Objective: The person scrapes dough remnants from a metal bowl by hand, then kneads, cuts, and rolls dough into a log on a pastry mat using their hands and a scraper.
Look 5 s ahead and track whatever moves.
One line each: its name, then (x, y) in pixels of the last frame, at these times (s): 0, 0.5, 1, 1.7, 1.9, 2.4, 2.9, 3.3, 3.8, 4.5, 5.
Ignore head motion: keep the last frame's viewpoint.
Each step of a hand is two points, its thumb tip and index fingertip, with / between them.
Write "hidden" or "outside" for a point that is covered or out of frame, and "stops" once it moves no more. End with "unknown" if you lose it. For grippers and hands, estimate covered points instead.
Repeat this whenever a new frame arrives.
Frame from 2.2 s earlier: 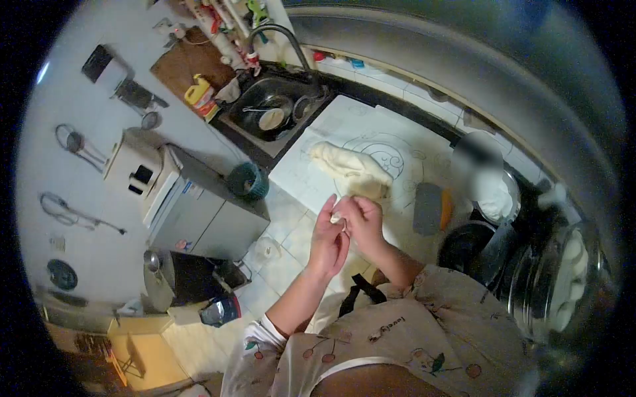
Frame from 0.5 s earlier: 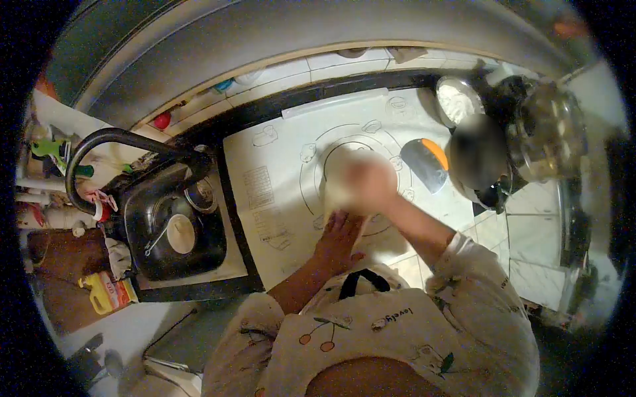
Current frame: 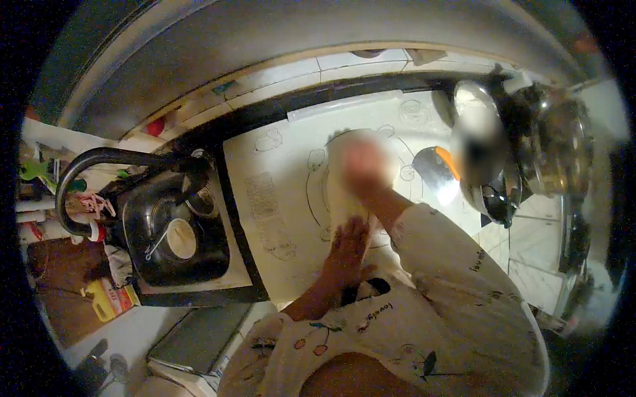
large lump of dough: (350, 198) (354, 208) (347, 207) (349, 228) (347, 207) (353, 216) (345, 184) (352, 205) (342, 167) (339, 150) (361, 212)
left hand: (374, 265)/(366, 226) (378, 264)/(369, 230) (378, 259)/(367, 227) (357, 207)/(344, 187) (333, 165)/(322, 157) (358, 206)/(343, 176) (337, 167)/(329, 145) (356, 191)/(346, 167) (344, 158)/(334, 136) (349, 150)/(329, 135) (371, 206)/(358, 180)
right hand: (344, 148)/(350, 146) (338, 216)/(346, 210) (326, 168)/(331, 164) (350, 198)/(351, 199) (342, 138)/(342, 151) (350, 184)/(353, 166) (343, 139)/(345, 141) (354, 182)/(355, 165) (346, 134)/(347, 132) (345, 123)/(346, 126) (367, 200)/(368, 179)

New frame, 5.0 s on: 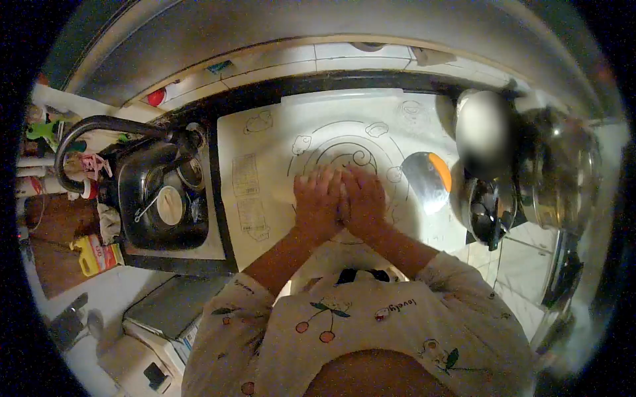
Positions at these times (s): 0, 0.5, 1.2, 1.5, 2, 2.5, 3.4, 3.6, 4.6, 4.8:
large lump of dough: (338, 206) (343, 148) (344, 168) (338, 159) (338, 199) (332, 147) (331, 150) (327, 147) (338, 158) (343, 192)
left hand: (346, 202)/(336, 173) (344, 148)/(333, 125) (345, 180)/(340, 154) (349, 160)/(336, 132) (347, 212)/(343, 193) (349, 131)/(336, 119) (351, 149)/(340, 129) (352, 143)/(338, 119) (359, 138)/(351, 99) (355, 175)/(350, 142)
right hand: (341, 195)/(345, 174) (344, 125)/(346, 124) (351, 151)/(349, 145) (347, 132)/(347, 131) (349, 208)/(353, 191) (345, 104)/(350, 115) (352, 116)/(355, 121) (344, 106)/(349, 111) (357, 102)/(360, 104) (354, 167)/(356, 154)

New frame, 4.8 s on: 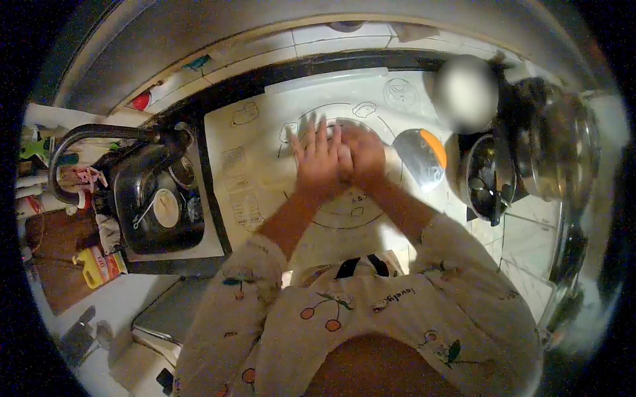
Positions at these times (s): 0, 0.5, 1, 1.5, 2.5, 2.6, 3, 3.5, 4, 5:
large lump of dough: (333, 175) (340, 189) (341, 194) (340, 185) (344, 188) (344, 190) (317, 205) (317, 205) (317, 205) (311, 214)
metal dough scraper with orange handle: (421, 157) (421, 157) (421, 157) (421, 157) (413, 155) (408, 156) (357, 185) (345, 183) stops
left hand: (345, 157)/(336, 123) (342, 211)/(335, 172) (342, 236)/(332, 197) (319, 209)/(306, 180) (347, 212)/(344, 175) (342, 211)/(340, 174) (333, 173)/(351, 146) (334, 169)/(337, 161) (332, 164)/(336, 159) (340, 213)/(327, 169)
right hand: (343, 148)/(344, 134) (346, 202)/(350, 173) (366, 206)/(363, 184) (369, 199)/(379, 173) (416, 164)/(436, 156) (417, 164)/(432, 160) (373, 204)/(379, 176) (360, 204)/(361, 181) (358, 195)/(359, 179) (358, 196)/(366, 182)

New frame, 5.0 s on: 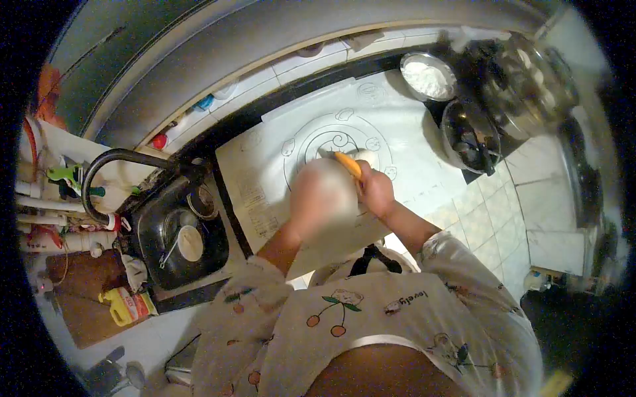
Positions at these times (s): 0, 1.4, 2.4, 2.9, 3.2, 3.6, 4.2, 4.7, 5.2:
large lump of dough: (320, 203) (245, 162) (245, 162) (245, 162) (245, 162) (245, 162) (240, 164) (290, 204) (308, 212)
medium piece of dough: (368, 160) (364, 179) (340, 157) (345, 153) (345, 164) (342, 143) (349, 144) stops
metal dough scraper with orange handle: (342, 169) (417, 146) (417, 146) (417, 146) (417, 146) (417, 146) (414, 147) (418, 152) (351, 154)
left hand: (343, 194)/(323, 158) (362, 191)/(354, 168) (352, 196)/(339, 168) (356, 196)/(340, 163) (351, 196)/(341, 165) (337, 178)/(330, 154) (243, 154)/(220, 148) (289, 223)/(283, 185) (310, 224)/(288, 200)
right hand: (355, 177)/(358, 163) (372, 155)/(371, 150) (318, 120)/(332, 131) (330, 105)/(341, 115) (327, 144)/(338, 145) (327, 120)/(335, 126) (407, 151)/(421, 131) (417, 153)/(425, 139) (363, 153)/(358, 141)

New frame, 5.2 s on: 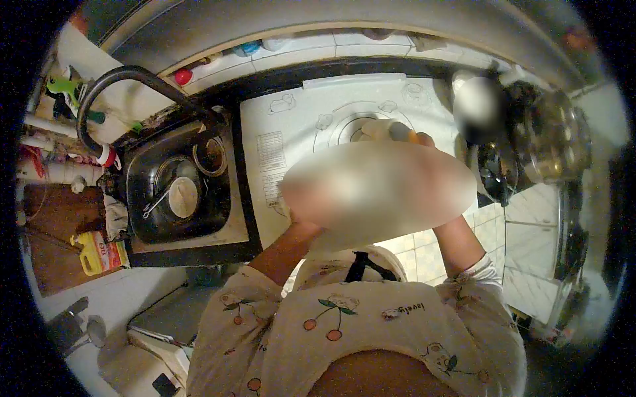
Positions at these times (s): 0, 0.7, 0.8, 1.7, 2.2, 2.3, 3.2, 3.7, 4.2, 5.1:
large lump of dough: (328, 194) (305, 189) (307, 190) (280, 158) (276, 119) stops
medium piece of dough: (376, 132) (376, 132) (376, 132) (376, 132) (376, 132) (376, 132) (386, 158) (368, 181) (371, 151) (359, 140)
small piece of dough: hidden hidden hidden (329, 166) (353, 163) (353, 164) (391, 156) hidden hidden hidden
metal dough scraper with orange handle: (399, 149) hidden hidden (359, 158) (446, 145) (437, 140) stops
left hand: (331, 207)/(314, 176) (329, 180)/(321, 166) (323, 175)/(313, 167) (284, 161)/(276, 123) (340, 179)/(346, 135) (348, 190)/(350, 153) (397, 181)/(382, 146) (373, 172)/(363, 158) (366, 120)/(361, 115) (366, 121)/(359, 112)
right hand: (415, 152)/(414, 139) (324, 176)/(326, 167) (320, 179)/(322, 172) (370, 155)/(380, 138) (452, 138)/(458, 132) (445, 135)/(449, 126) (389, 151)/(392, 131) (380, 161)/(373, 156) (374, 112)/(372, 117) (375, 97)/(373, 104)

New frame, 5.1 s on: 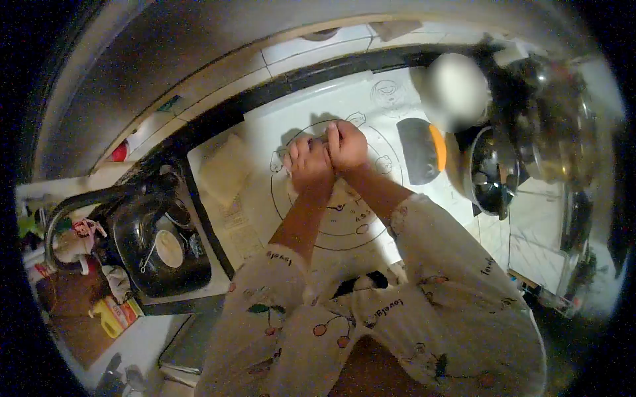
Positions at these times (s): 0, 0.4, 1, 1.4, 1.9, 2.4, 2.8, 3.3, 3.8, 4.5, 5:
medium piece of dough: (323, 174) (362, 218) (383, 164) (339, 247) (330, 252) (336, 265) (335, 208) (346, 221) (349, 226) (334, 166) (333, 224)
left hand: (326, 150)/(316, 140) (382, 248)/(385, 229) (399, 176)/(402, 137) (347, 254)/(347, 234) (344, 261)/(338, 249) (351, 291)/(337, 268) (337, 170)/(314, 134) (348, 222)/(343, 202) (356, 228)/(342, 198) (343, 151)/(328, 128) (356, 227)/(347, 203)
right hand: (330, 123)/(331, 128) (381, 239)/(383, 235) (410, 132)/(408, 129) (347, 265)/(348, 259) (341, 256)/(341, 251) (348, 287)/(341, 269) (334, 156)/(339, 141) (359, 202)/(357, 198) (352, 200)/(352, 207) (343, 122)/(344, 129) (357, 214)/(355, 213)

